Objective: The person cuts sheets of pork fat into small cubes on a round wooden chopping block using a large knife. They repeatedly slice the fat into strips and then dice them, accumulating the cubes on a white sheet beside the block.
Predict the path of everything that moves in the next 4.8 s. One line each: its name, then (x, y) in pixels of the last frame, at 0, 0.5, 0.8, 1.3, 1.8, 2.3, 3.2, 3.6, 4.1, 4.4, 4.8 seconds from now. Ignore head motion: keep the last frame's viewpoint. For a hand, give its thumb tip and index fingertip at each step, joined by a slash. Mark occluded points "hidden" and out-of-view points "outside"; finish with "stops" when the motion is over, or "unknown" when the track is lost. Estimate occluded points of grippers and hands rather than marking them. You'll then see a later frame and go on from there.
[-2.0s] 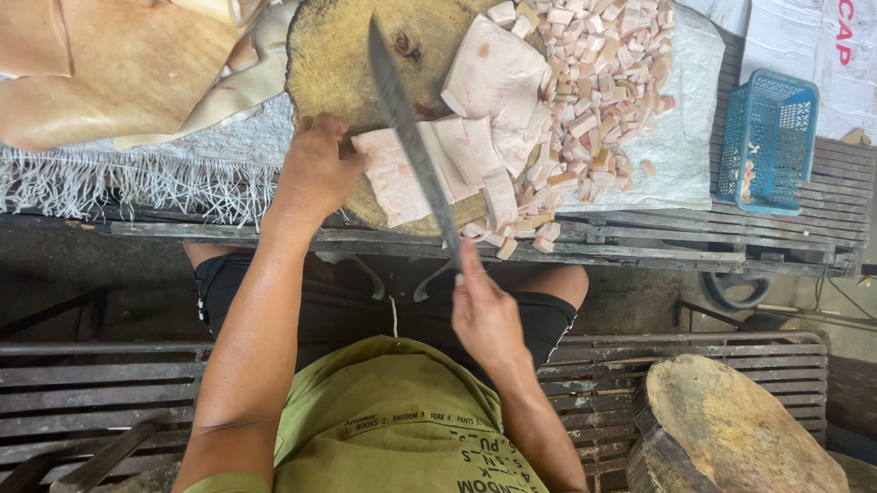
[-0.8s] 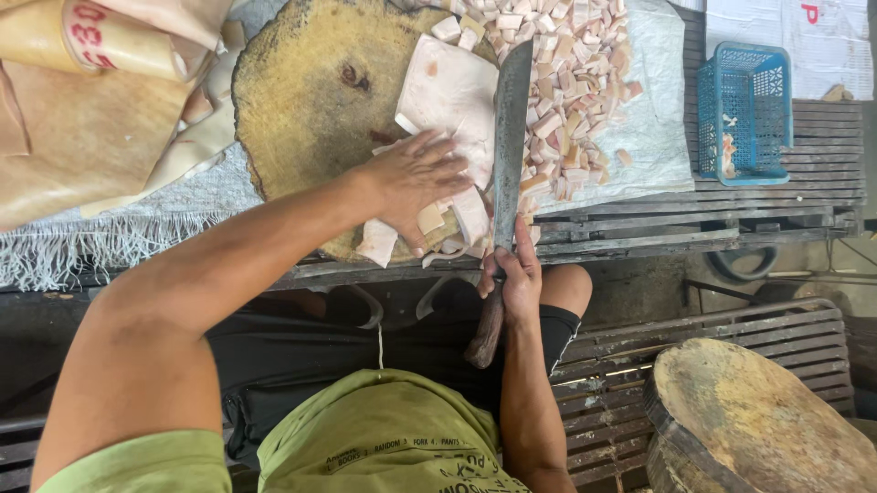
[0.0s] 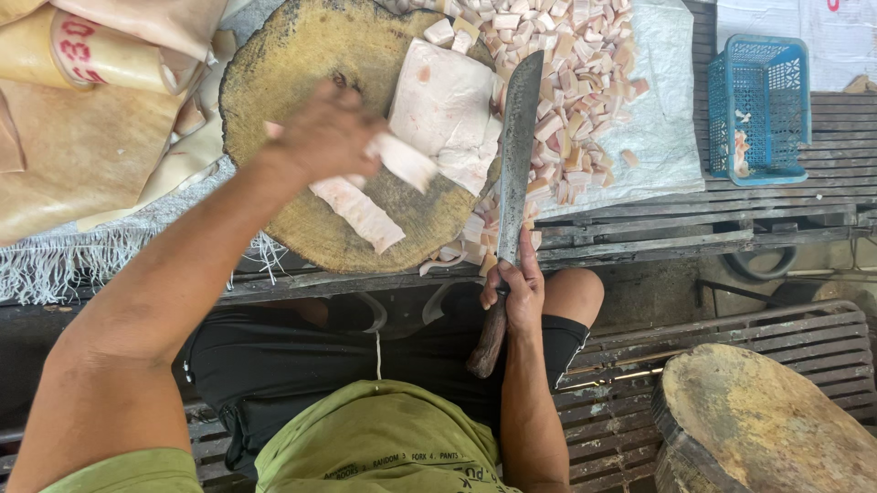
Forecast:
large knife with wooden handle: (514, 192) (513, 187) (518, 192) (519, 190) (520, 190) (499, 195) (554, 172) (482, 177) (479, 177) (462, 198) (554, 167)
large square sheet of pork fat: (443, 103) (443, 103) (448, 97) (465, 102) (334, 37) (327, 56) stops
pork fat strip: (356, 212) (356, 212) (356, 212) (356, 212) (356, 212) (356, 216) (431, 209) (427, 213) (432, 215) (438, 211) (438, 207)
left hand: (371, 160)/(368, 138) (400, 218)/(420, 155) (421, 166)/(409, 96) (439, 108)/(421, 71) (309, 35)/outside (341, 239)/(346, 195) (386, 244)/(401, 215) (391, 240)/(404, 213) (399, 236)/(414, 213) (405, 237)/(418, 214) (411, 233)/(424, 211)
right hand: (504, 264)/(524, 224) (505, 262)/(524, 222) (507, 261)/(527, 223) (508, 260)/(527, 223) (509, 261)/(528, 223) (497, 271)/(512, 226) (534, 294)/(569, 263) (510, 291)/(524, 252) (507, 296)/(523, 255) (488, 292)/(502, 255) (516, 302)/(548, 277)

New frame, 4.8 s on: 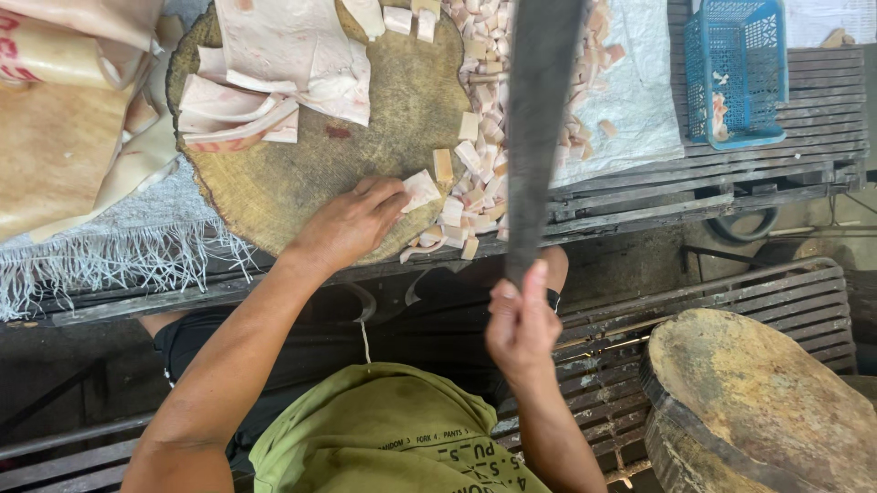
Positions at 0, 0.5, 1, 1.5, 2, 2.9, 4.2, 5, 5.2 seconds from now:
large knife with wooden handle: (532, 144) (524, 159) (515, 171) (450, 193) (516, 161) (465, 159) (516, 156) (420, 206) (440, 198)
pork fat strip with red stamp: (240, 137) (240, 137) (240, 137) (276, 150) (326, 169) (402, 199) (408, 198) (398, 201) (395, 204)
left hand: (391, 221)/(403, 197) (400, 220)/(402, 196) (397, 222)/(393, 200) (334, 194)/(332, 155) (322, 208)/(311, 169) (358, 235)/(370, 205) (368, 224)/(391, 202) (378, 224)/(390, 207) (314, 183)/(314, 150)
right hand: (501, 285)/(531, 257) (502, 290)/(529, 263) (501, 300)/(528, 270) (485, 309)/(496, 266) (525, 242)/(538, 208) (486, 280)/(502, 240) (516, 297)/(543, 262) (463, 308)/(469, 263) (474, 315)/(487, 270)

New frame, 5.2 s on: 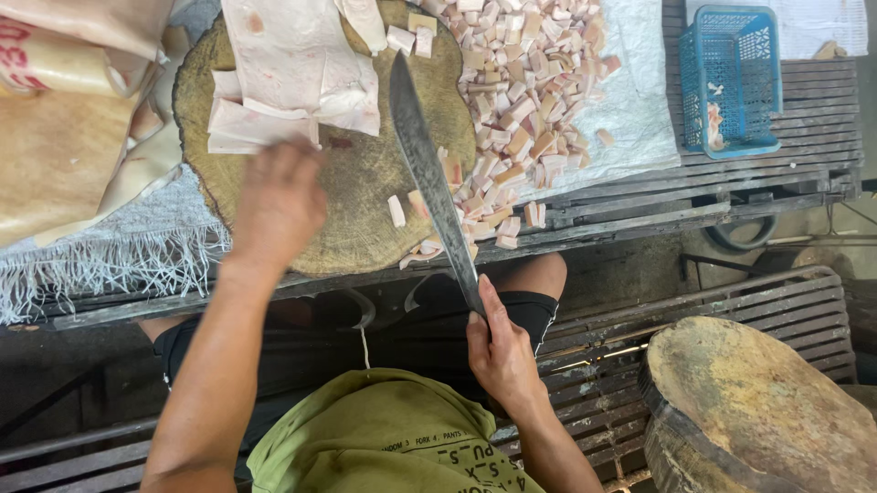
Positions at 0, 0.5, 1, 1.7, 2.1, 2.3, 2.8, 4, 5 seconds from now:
large knife with wooden handle: (440, 205) (495, 184) (476, 186) (451, 192) (445, 188) (446, 179) (452, 187) (530, 190) (447, 218)
wide pork fat strip: (256, 133) (310, 165) (418, 209) (402, 215) (406, 211) (402, 210) (400, 216) (405, 215) (414, 199)
curled pork fat strip: (263, 119) (305, 154) (414, 197) (357, 182) (303, 157) stops
left hand: (316, 190)/(317, 158) (304, 199)/(291, 154) (418, 237)/(409, 180) (360, 195)/(343, 187) (368, 244)/(385, 216) (348, 245)/(373, 221) (355, 246)/(374, 227) (371, 232)/(387, 213) (373, 242)/(410, 219)
right hand: (473, 321)/(486, 277) (514, 269)/(524, 234) (491, 285)/(507, 245) (478, 288)/(487, 247) (476, 290)/(483, 251) (487, 294)/(496, 255) (490, 304)/(499, 266) (514, 316)/(543, 288) (478, 322)/(485, 277)

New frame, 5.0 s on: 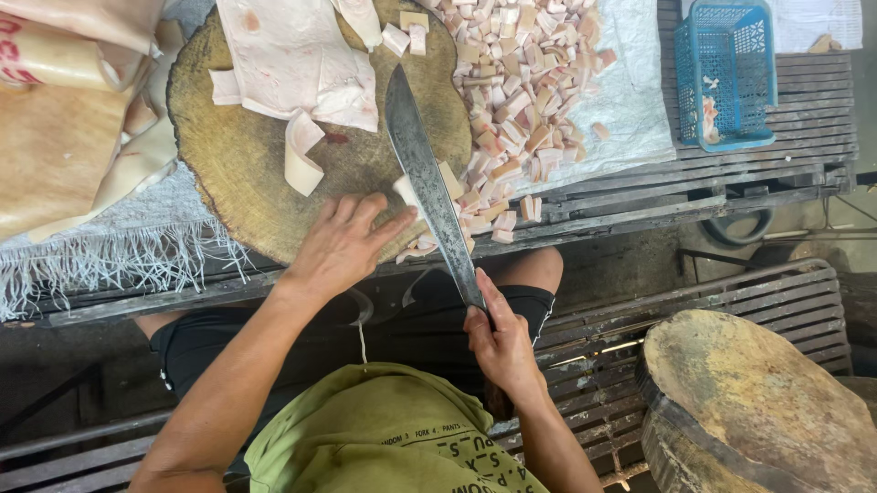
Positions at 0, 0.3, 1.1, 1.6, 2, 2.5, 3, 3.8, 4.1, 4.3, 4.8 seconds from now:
large knife with wooden handle: (441, 212) (431, 220) (489, 185) (544, 160) (505, 170) (513, 170) (495, 182) (439, 227) (519, 166) (471, 165) (416, 137)
curled pork fat strip: (302, 153) (300, 144) (402, 191) (399, 206) (394, 209) (392, 210) (389, 212) hidden hidden hidden hidden
left hand: (367, 237)/(404, 213) (344, 202)/(322, 176) (389, 202)/(389, 179) (372, 214)/(371, 203) (366, 211)/(370, 198) (373, 213)/(370, 202) (374, 212)/(365, 202) (377, 226)/(371, 200) (464, 197)/(456, 146) (459, 195)/(443, 147) (398, 203)/(369, 162)
right hand: (474, 315)/(481, 270) (476, 326)/(484, 282) (498, 274)/(514, 233) (505, 294)/(528, 268) (507, 305)/(532, 272) (508, 309)/(535, 278) (498, 316)/(521, 286) (493, 310)/(500, 269) (524, 252)/(533, 214) (482, 238)/(488, 196) (445, 193)/(449, 152)

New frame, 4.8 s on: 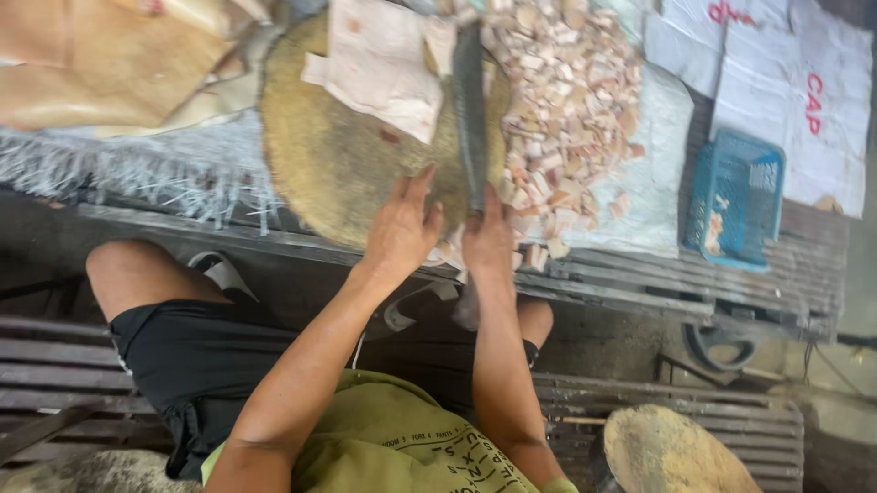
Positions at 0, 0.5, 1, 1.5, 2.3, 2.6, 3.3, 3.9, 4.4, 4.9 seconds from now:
large knife with wooden handle: (473, 157) (268, 245) (268, 245) (268, 245) (268, 245) (268, 245) (268, 245) (268, 245) (268, 245) (471, 236)
steel honing rod: hidden hidden outside outside outside outside outside outside (305, 204) (355, 218)
left hand: (438, 205)/(428, 162) (35, 238)/outside outside outside outside outside outside outside (304, 308)/(289, 315) (333, 315)/(324, 319)
right hand: (476, 217)/(492, 184) (60, 238)/(39, 213) outside outside outside outside outside outside (454, 320)/(465, 301) (465, 319)/(509, 302)

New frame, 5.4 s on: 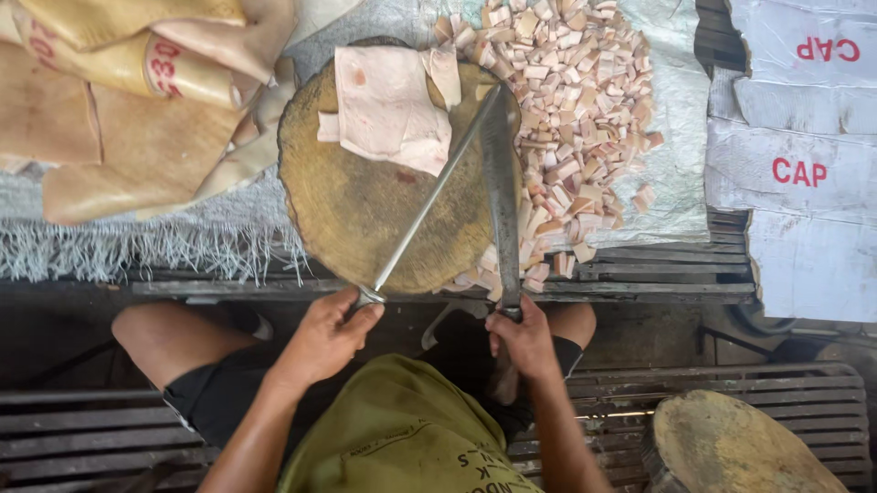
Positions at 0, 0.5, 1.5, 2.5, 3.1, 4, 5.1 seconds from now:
large knife with wooden handle: (506, 226) (657, 191) (291, 254) (680, 160) (608, 196) (527, 237) (299, 179)
steel honing rod: (422, 212) (473, 359) (392, 262) (473, 357) (357, 362) (405, 355) (82, 171)
left hand: (378, 311)/(366, 326) (400, 369)/(393, 364) (351, 337)/(346, 337) (379, 345)/(375, 338) (308, 379)/(307, 376) (336, 359)/(332, 360) (262, 229)/(269, 245)
right hand: (489, 318)/(497, 313) (551, 296)/(551, 281) (445, 304)/(453, 283) (529, 260)/(526, 254) (570, 270)/(591, 253) (563, 280)/(586, 256) (327, 280)/(332, 261)

